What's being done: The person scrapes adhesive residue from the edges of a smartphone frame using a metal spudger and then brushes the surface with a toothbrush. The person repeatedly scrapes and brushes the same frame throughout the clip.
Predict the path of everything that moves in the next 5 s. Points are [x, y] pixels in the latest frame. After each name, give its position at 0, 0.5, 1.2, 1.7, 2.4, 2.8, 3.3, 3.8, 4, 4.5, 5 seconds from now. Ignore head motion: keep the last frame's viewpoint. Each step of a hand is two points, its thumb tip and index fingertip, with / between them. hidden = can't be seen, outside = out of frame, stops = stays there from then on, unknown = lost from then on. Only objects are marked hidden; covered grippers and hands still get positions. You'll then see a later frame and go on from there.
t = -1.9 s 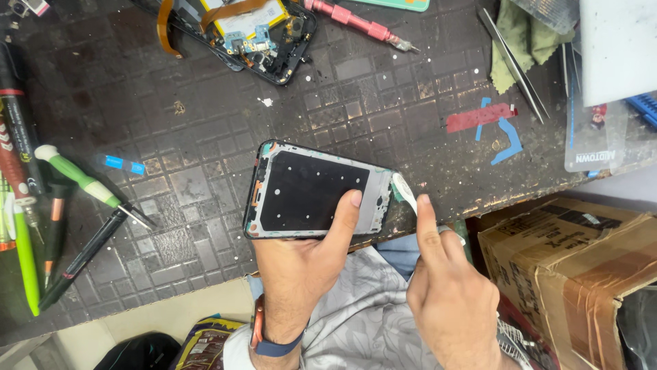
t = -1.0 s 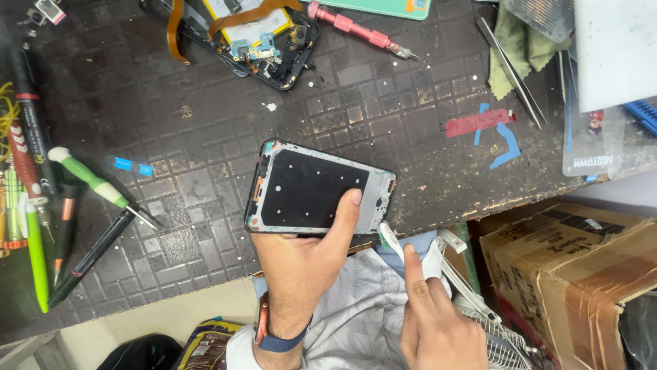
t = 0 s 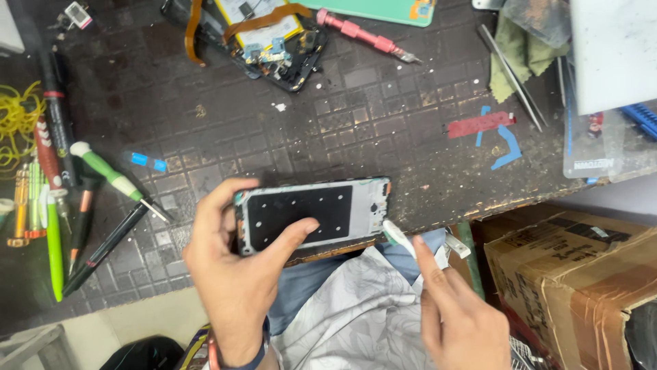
gray and black smartphone frame: [313, 215] [346, 180] [340, 178] [339, 179] [340, 176] [339, 171] [338, 177] [338, 174] [336, 185] [330, 210] [318, 198]
white and orange toothbrush: [420, 258] [473, 257] [365, 317] [359, 352] [410, 214] [400, 220] [396, 240] [414, 236] [394, 235] [398, 224] [400, 271]
left hand: [310, 217]/[255, 180] [344, 201]/[294, 206] [335, 191]/[297, 200] [333, 194]/[297, 203] [333, 193]/[298, 201] [332, 191]/[298, 201] [332, 194]/[298, 203] [331, 192]/[301, 202] [330, 197]/[300, 199] [347, 233]/[316, 213] [344, 221]/[315, 206]
right hand: [427, 292]/[418, 236] [472, 283]/[474, 233] [395, 314]/[361, 272] [372, 339]/[351, 301] [417, 275]/[410, 214] [411, 277]/[404, 217] [408, 282]/[394, 223] [429, 287]/[416, 236] [411, 275]/[399, 221] [414, 271]/[407, 208] [421, 312]/[401, 257]

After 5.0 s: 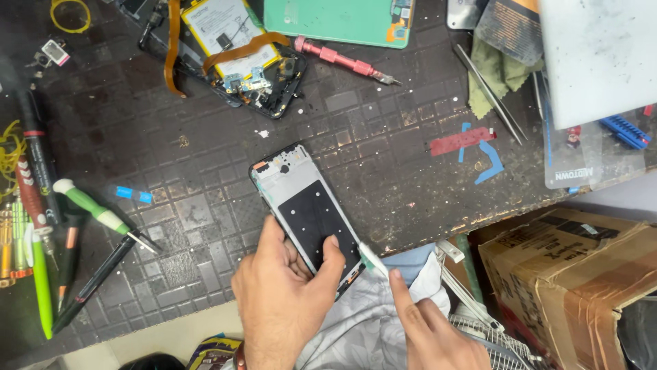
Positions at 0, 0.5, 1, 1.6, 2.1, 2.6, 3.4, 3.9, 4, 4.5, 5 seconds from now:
gray and black smartphone frame: [308, 219] [308, 218] [297, 199] [263, 222] [279, 238] [264, 248] [250, 239] [279, 224] [263, 218] [313, 197] [320, 199]
white and orange toothbrush: [395, 283] [383, 260] [450, 244] [377, 292] [392, 309] [396, 309] [368, 331] [379, 316] [394, 299] [450, 69] [430, 40]
metal tweezers (spudger): [491, 94] [491, 94] [491, 94] [491, 94] [491, 94] [491, 94] [491, 94] [491, 94] [491, 94] [491, 94] [497, 108]
left hand: [334, 241]/[305, 227] [331, 237]/[304, 220] [319, 222]/[293, 223] [276, 235]/[273, 206] [293, 260]/[314, 204] [220, 311]/[305, 210] [204, 316]/[287, 201] [254, 269]/[320, 198] [270, 238]/[300, 187] [312, 198]/[312, 180] [318, 200]/[317, 181]
right hand: [418, 322]/[395, 269] [407, 307]/[383, 251] [467, 293]/[456, 236] [386, 313]/[367, 287] [384, 317]/[383, 304] [385, 309]/[388, 301] [387, 340]/[360, 320] [399, 332]/[368, 308] [416, 312]/[393, 279] [475, 132]/[503, 67] [503, 133]/[509, 112]

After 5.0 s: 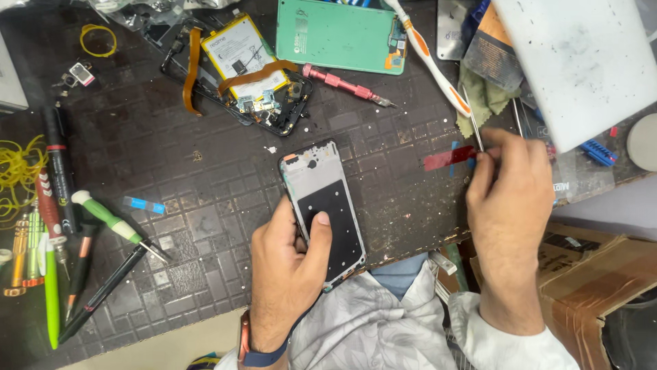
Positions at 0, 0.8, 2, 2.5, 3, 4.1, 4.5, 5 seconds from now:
metal tweezers (spudger): [477, 134] [499, 261] [417, 308] [406, 312] [405, 307] [397, 269] [375, 196] [388, 159]
left hand: [321, 215]/[319, 198] [333, 216]/[313, 193] [337, 215]/[312, 189] [337, 213]/[309, 190] [335, 210]/[308, 189] [335, 212]/[306, 184] [335, 213]/[305, 187] [333, 214]/[318, 188]
right hand: [483, 156]/[488, 138] [450, 256]/[461, 243] [391, 283]/[402, 278] [379, 276]/[389, 280] [381, 269]/[383, 270] [374, 235]/[374, 237] [351, 170]/[351, 167] [349, 150]/[362, 152]

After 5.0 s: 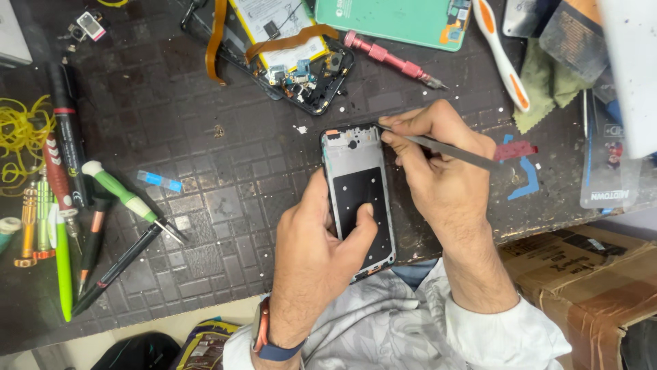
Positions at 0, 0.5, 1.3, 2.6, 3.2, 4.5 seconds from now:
gray and black smartphone frame: [358, 201] [372, 205] [347, 186] [378, 179] stops
metal tweezers (spudger): [441, 148] [505, 153] [534, 126] [531, 194] [534, 189] [510, 175]
left hand: [367, 206]/[351, 174] [373, 216]/[362, 189] [351, 217]/[344, 206] [334, 205]/[328, 175] stops
right hand: [390, 131]/[406, 136] [426, 120]/[449, 124] [498, 119]/[489, 113] [494, 186]/[497, 185] [493, 179]/[499, 180] [473, 177]/[471, 174]

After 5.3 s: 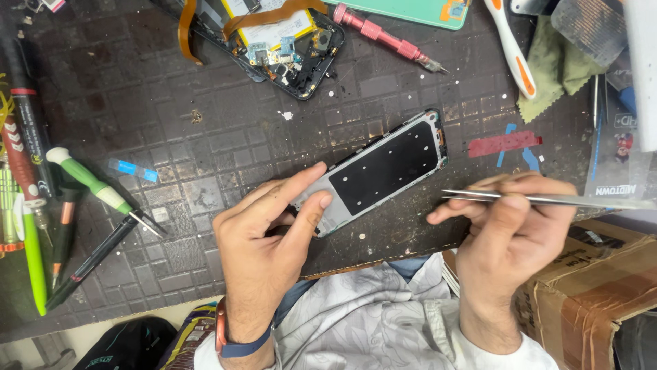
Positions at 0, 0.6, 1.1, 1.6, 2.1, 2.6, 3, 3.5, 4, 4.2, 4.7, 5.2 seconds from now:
gray and black smartphone frame: [374, 172] [375, 175] [374, 175] [367, 179] [363, 173] [367, 176] [369, 176] [369, 175] [370, 174] [370, 176] [373, 186] [373, 186]
metal tweezers (spudger): [547, 199] [506, 189] [504, 191] [395, 240] [432, 230] [521, 196] [523, 214] [523, 212] [534, 206] [533, 208] [545, 200] [546, 204]
right hand: [508, 192]/[508, 187] [461, 186]/[466, 181] [458, 187]/[464, 183] [359, 239]/[363, 230] [390, 225]/[397, 219] [473, 179]/[485, 180] [478, 182]/[491, 179] [477, 175]/[496, 176] [480, 174]/[497, 176] [483, 173]/[497, 175] [504, 192]/[507, 186] [499, 192]/[505, 185]

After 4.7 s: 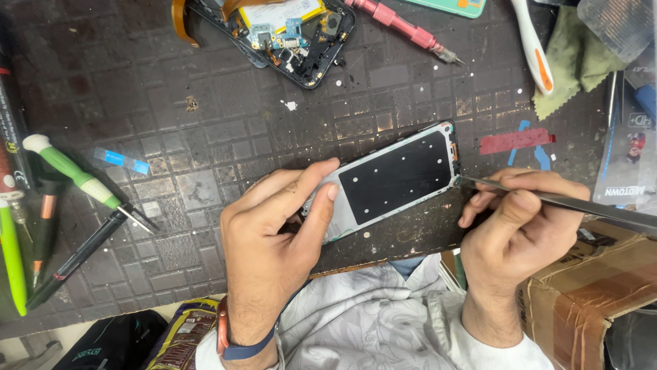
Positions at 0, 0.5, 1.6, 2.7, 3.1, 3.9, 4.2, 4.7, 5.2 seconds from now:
gray and black smartphone frame: [381, 182] [380, 182] [379, 184] [381, 184] [381, 185] [382, 188] [382, 187] [371, 196] [372, 208]
metal tweezers (spudger): [563, 201] [565, 206] [562, 214] [564, 203] [562, 201] [558, 184] [560, 185] [543, 191] [551, 186]
left hand: [332, 188]/[330, 160] [333, 188]/[329, 161] [333, 190]/[329, 160] [338, 192]/[331, 163] [337, 193]/[328, 164] [336, 192]/[330, 167] [338, 193]/[331, 168] [371, 270]/[331, 183] [348, 239]/[318, 182]
right hand: [521, 192]/[520, 185] [515, 193]/[518, 184] [508, 195]/[513, 184] [506, 186]/[494, 178] [503, 183]/[489, 182] [490, 169]/[474, 182] [501, 177]/[480, 183] [481, 169]/[471, 164] [477, 171]/[491, 161]

